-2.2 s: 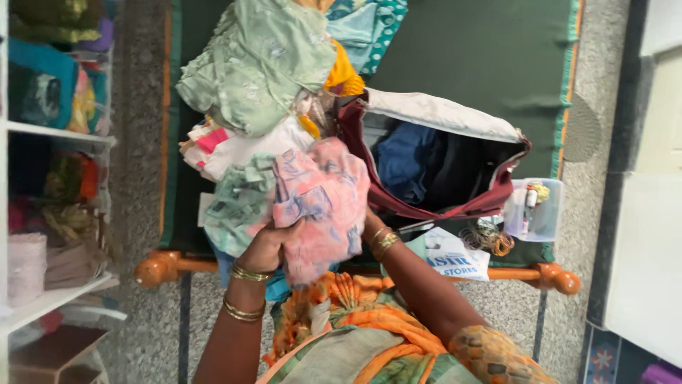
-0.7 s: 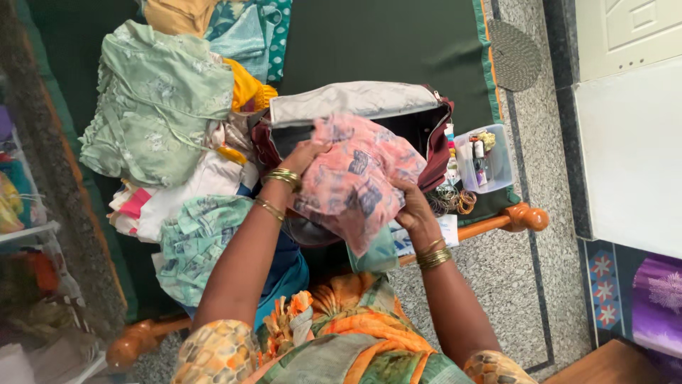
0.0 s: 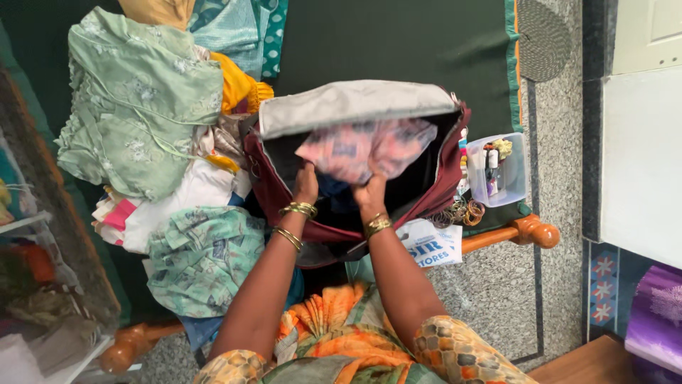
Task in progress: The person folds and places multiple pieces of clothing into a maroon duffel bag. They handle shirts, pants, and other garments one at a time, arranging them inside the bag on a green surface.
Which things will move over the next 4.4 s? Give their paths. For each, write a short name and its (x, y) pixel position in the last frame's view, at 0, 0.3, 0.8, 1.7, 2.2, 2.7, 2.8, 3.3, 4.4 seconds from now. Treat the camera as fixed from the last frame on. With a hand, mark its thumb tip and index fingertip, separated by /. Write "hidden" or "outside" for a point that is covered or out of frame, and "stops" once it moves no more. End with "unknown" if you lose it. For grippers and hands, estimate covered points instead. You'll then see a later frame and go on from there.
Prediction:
pink patterned garment: (362, 149) (349, 172) (339, 176) (330, 166) (337, 167) stops
mint patterned garment: (205, 258) (205, 258) (205, 258) (205, 258) (205, 258) (201, 238) (204, 235) (201, 237) (219, 249)
blue denim garment: (202, 327) (202, 327) (202, 327) (202, 327) (202, 327) (202, 327) (202, 327) (202, 327) outside
left hand: (307, 157)/(308, 154) (337, 193)/(321, 190) (341, 232)/(327, 192) (298, 215)/(300, 204) (243, 266)/(216, 253) (236, 253)/(219, 238) (225, 250)/(219, 237) (197, 262)/(198, 240) (204, 258)/(182, 225)
right hand: (373, 158)/(366, 149) (368, 189)/(372, 189) (345, 199)/(339, 161) (338, 162)/(344, 140) (308, 225)/(305, 213) (303, 266)/(297, 254) (299, 268)/(293, 255) (265, 277)/(257, 259) (274, 303)/(265, 295)

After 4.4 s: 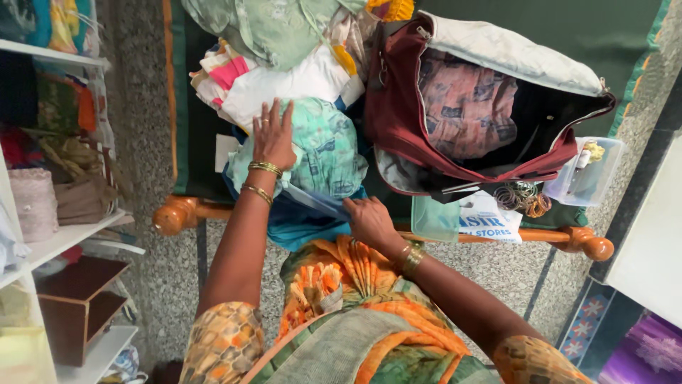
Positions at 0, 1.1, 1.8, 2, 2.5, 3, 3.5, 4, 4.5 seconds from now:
mint patterned garment: (309, 149) (294, 147) stops
blue denim garment: (320, 205) (526, 130) (607, 126) (521, 109) (476, 114) (480, 113) (500, 97) (459, 110) (447, 118)
left hand: (300, 151)/(294, 108) (489, 136)/(491, 100) (463, 206)/(462, 187) (459, 201)/(460, 182) (481, 194)/(481, 178) (473, 115)/(458, 104) (518, 20)/(505, 31) (473, 127)/(474, 102) (441, 141)/(456, 104)
right hand: (355, 218)/(349, 207) (484, 160)/(472, 142) (602, 130)/(580, 126) (537, 116)/(518, 110) (494, 129)/(488, 131) (502, 122)/(500, 124) (508, 119)/(503, 123) (514, 113)/(505, 109) (468, 125)/(509, 108)

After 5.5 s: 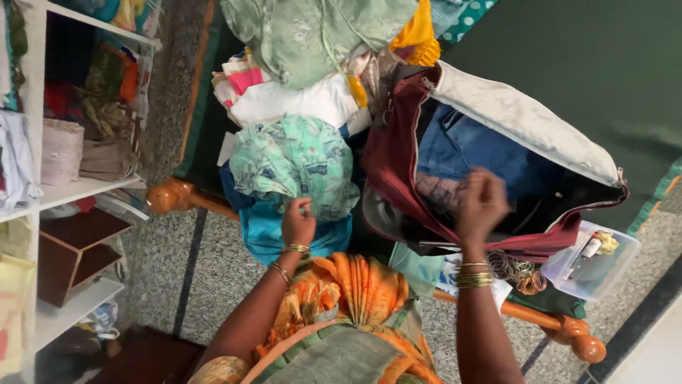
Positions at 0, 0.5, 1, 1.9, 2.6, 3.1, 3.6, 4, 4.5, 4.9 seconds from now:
mint patterned garment: (293, 165) (304, 163) (307, 167) (311, 159) (312, 211) (374, 231) (437, 221) (350, 231) (398, 205) (392, 227)
left hand: (312, 203)/(309, 198) (324, 206)/(299, 201) (341, 219)/(339, 208) (317, 153)/(333, 139) (293, 183)/(315, 168) (298, 200)/(333, 170) (370, 196)/(377, 164) (349, 211)/(364, 196) (369, 203)/(386, 190) (365, 198)/(376, 195)
right hand: (473, 176)/(474, 174) (333, 213)/(337, 204) (352, 206)/(346, 204) (313, 252)/(308, 225) (325, 286)/(317, 259) (395, 286)/(385, 254) (470, 304)/(470, 255) (374, 323)/(362, 285) (460, 239)/(444, 210) (439, 261)/(424, 245)

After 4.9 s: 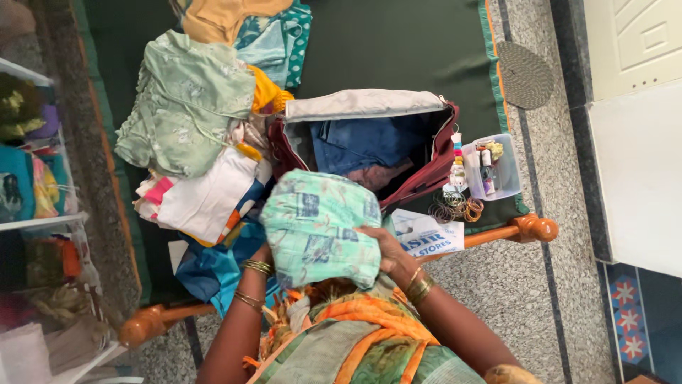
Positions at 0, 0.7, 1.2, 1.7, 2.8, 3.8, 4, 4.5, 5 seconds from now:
mint patterned garment: (322, 229) (344, 159) (317, 169) (328, 160) (317, 145) (320, 157) stops
pale green floral garment: (185, 103) (185, 103) (185, 103) (185, 103) (185, 103) (183, 113) (182, 113) (166, 107) (196, 167)
left hand: (293, 224)/(301, 218) (325, 207)/(322, 191) (317, 214)/(317, 202) (331, 209)/(330, 203) (276, 223)/(276, 216) (197, 155)/(208, 168) (199, 158)/(207, 166) (215, 185)/(207, 175) (239, 236)/(244, 231)
right hand: (361, 226)/(348, 224) (347, 161)/(344, 161) (307, 184)/(300, 189) (308, 178)/(303, 159) (311, 173)/(313, 164) (276, 186)/(268, 177) (259, 193)/(251, 186) (244, 141)/(237, 145) (233, 154)/(238, 149)

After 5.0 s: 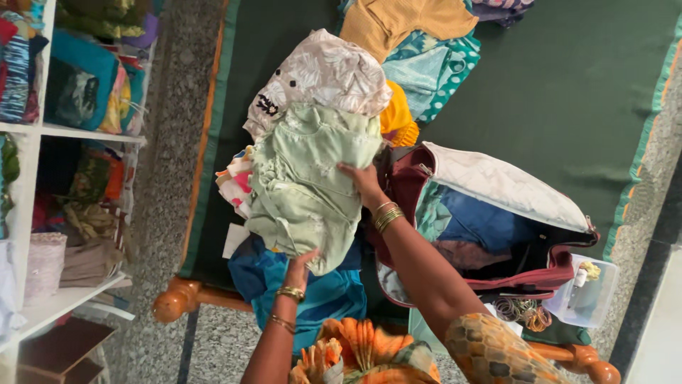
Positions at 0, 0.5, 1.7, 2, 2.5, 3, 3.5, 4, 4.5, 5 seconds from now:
pale green floral garment: (311, 183) (331, 222) (531, 333) (491, 317) (454, 243) (443, 234) (448, 234) (446, 235) (444, 224) (427, 230)
left hand: (305, 246)/(309, 239) (297, 256)/(306, 252) (463, 309)/(469, 295) (446, 285)/(450, 285) (423, 243)/(414, 228) (410, 255)/(396, 252) (417, 242)/(414, 245) (392, 249)/(396, 253) (465, 252)/(447, 223) (428, 268)/(406, 270)
right hand: (339, 166)/(343, 159) (356, 239)/(362, 226) (548, 360)/(550, 341) (517, 293)/(512, 276) (459, 218)/(445, 215) (449, 180)/(457, 178) (438, 222)/(450, 194) (405, 240)/(402, 216) (395, 223)/(394, 204) (394, 229)/(408, 198)

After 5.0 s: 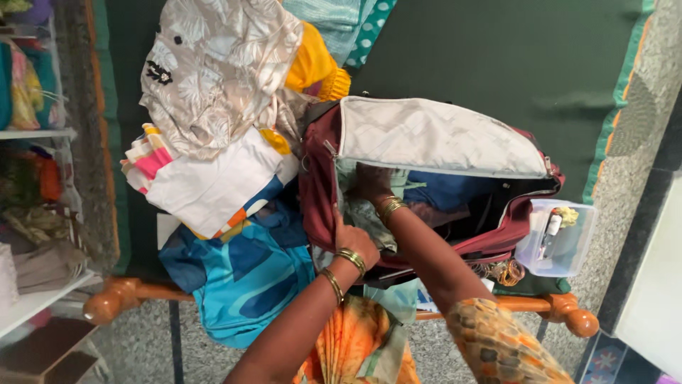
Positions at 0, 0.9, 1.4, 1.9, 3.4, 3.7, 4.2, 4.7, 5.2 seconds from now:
beige leaf-print garment: (218, 73) (226, 62) (237, 63) (215, 67) (426, 340) (435, 295) (412, 217) (401, 210) (407, 219)
left hand: (374, 240)/(354, 243) (183, 72)/(153, 54) (193, 46)/(158, 34) (208, 89)/(188, 65) (473, 372)/(508, 367) (386, 257)/(389, 231) (339, 232)/(341, 209) (399, 306)/(389, 277) (405, 320)/(401, 292)
right hand: (347, 197)/(361, 161) (381, 184)/(385, 161) (377, 184)/(387, 161) (383, 170)/(374, 147) (451, 329)/(454, 309) (472, 291)/(471, 278) (468, 224)/(448, 220) (432, 220)/(433, 212) (453, 179)/(449, 174)

